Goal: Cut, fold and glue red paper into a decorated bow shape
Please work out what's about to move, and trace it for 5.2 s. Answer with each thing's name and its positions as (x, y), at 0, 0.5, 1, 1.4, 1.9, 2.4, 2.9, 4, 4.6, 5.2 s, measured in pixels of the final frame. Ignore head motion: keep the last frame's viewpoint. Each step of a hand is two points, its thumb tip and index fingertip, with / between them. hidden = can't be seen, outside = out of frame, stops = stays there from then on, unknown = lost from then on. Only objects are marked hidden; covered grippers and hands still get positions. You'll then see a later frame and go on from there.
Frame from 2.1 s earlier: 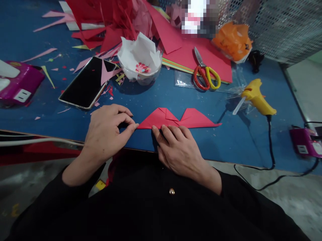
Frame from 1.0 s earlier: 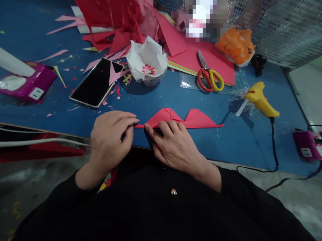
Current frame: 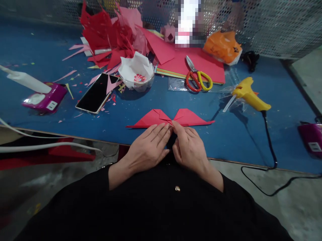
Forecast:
folded red paper bow: (172, 121) (170, 122) (170, 123) (172, 120) (172, 120) (172, 121) (166, 118) (169, 127) stops
left hand: (170, 148)/(170, 129) (156, 146)/(155, 126) (135, 145)/(133, 124) (175, 147)/(177, 130) (174, 145)/(177, 128) (145, 143)/(151, 129) (160, 128)/(163, 121) (163, 129)/(164, 129) (164, 124)/(160, 129) (162, 125)/(161, 128)
right hand: (176, 140)/(170, 121) (180, 139)/(168, 126) (178, 139)/(167, 127) (192, 137)/(186, 121) (202, 137)/(202, 120) (208, 135)/(208, 120) (194, 127)/(190, 120) (173, 127)/(172, 130) (173, 126)/(172, 128) (174, 125)/(174, 128)

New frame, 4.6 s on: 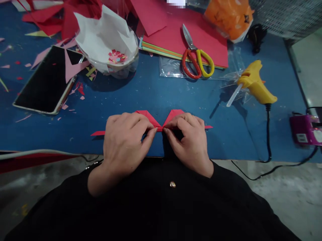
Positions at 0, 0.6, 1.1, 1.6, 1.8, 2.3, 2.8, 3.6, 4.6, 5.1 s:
left hand: (156, 127)/(151, 131) (154, 127)/(152, 131) (158, 139)/(164, 131) (167, 147)/(169, 128) (167, 147)/(168, 129) (174, 148)/(174, 126) (174, 148)/(176, 126) (172, 146)/(174, 127) (167, 151)/(168, 135) (146, 138)/(152, 134)
right hand: (166, 127)/(166, 130) (169, 126)/(168, 129) (170, 125)/(170, 129) (175, 124)/(175, 129) (180, 124)/(181, 129) (182, 123)/(181, 127) (189, 123)/(188, 126) (207, 122)/(209, 126) (199, 145)/(210, 124) (165, 142)/(158, 131)

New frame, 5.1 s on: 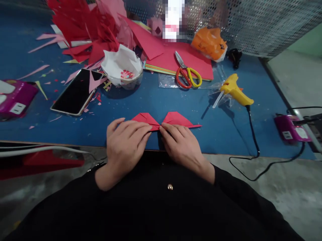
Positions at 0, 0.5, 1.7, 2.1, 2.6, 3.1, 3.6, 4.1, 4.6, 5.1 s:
folded red paper bow: (159, 126) (158, 126) (159, 126) (159, 127) (160, 127) (160, 128) (160, 126) (160, 124) (157, 126) (158, 119)
yellow hot glue gun: (234, 90) (234, 90) (234, 90) (234, 90) (234, 90) (234, 90) (234, 90) (230, 84) (223, 87) (243, 83)
left hand: (148, 132)/(153, 130) (151, 130)/(151, 130) (147, 125)/(140, 130) (132, 124)/(123, 131) (140, 143)/(144, 133) (146, 147)/(148, 130) (123, 141)/(128, 125) (152, 130)/(155, 125) (150, 126)/(154, 130) (151, 119)/(155, 124)
right hand: (164, 138)/(158, 129) (164, 128)/(160, 129) (159, 138)/(155, 129) (154, 145)/(151, 128) (155, 143)/(152, 131) (162, 142)/(155, 132) (169, 141)/(164, 129) (242, 97)/(238, 88) (232, 100)/(229, 89) (245, 94)/(247, 85)

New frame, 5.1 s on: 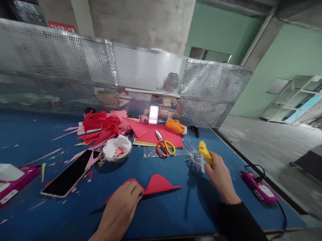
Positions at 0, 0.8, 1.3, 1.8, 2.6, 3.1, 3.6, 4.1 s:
folded red paper bow: (145, 192) (152, 182) stops
yellow hot glue gun: (204, 152) (184, 192) (175, 202) stops
left hand: (138, 192)/(141, 198) (146, 190)/(151, 187) (145, 194)/(150, 188) (146, 194)/(151, 187) stops
right hand: (208, 160)/(207, 153) (176, 200)/(175, 196) (168, 206)/(174, 209) (165, 207)/(173, 210) (166, 205)/(174, 210) (166, 204)/(176, 210) stops

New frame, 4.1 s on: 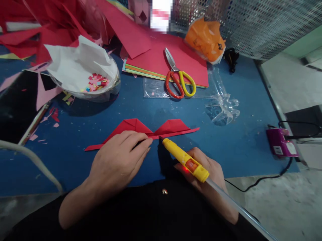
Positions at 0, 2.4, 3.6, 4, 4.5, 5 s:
yellow hot glue gun: (187, 161) (194, 148) (207, 158) (206, 157) (207, 157) (213, 160)
left hand: (148, 148)/(151, 142) (164, 142)/(166, 126) (142, 143)/(150, 140) (142, 143)/(150, 139) (145, 142)/(150, 140) (141, 141)/(147, 140)
right hand: (176, 163)/(186, 165) (190, 155)/(186, 154) (198, 160)/(203, 165) (198, 159)/(204, 166) (199, 159)/(205, 167) (202, 161)/(205, 165)

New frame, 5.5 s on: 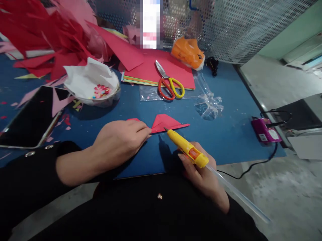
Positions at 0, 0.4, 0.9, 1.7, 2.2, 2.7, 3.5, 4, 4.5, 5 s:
folded red paper bow: (152, 129) (147, 131) (145, 133) (143, 133) (144, 133) (144, 134) (147, 132) (149, 129) (149, 131) (148, 134)
yellow hot glue gun: (189, 149) (164, 155) (137, 156) (138, 157) (138, 157) (141, 156) (179, 144) (215, 99) (221, 107) (221, 107)
left hand: (146, 134)/(145, 134) (109, 149)/(111, 145) (93, 152)/(113, 146) (99, 152)/(112, 146) (97, 152)/(113, 146) (102, 150)/(111, 145) (106, 146)/(110, 143) (105, 145)/(111, 143) (109, 143)/(111, 143) (125, 154)/(132, 146)
right hand: (181, 154)/(180, 151) (160, 160)/(164, 158) (136, 162)/(145, 160) (137, 162)/(147, 161) (138, 162)/(147, 162) (140, 160)/(149, 162) (173, 149)/(174, 147) (217, 106)/(215, 102) (159, 133)/(159, 132) (161, 130)/(158, 135)

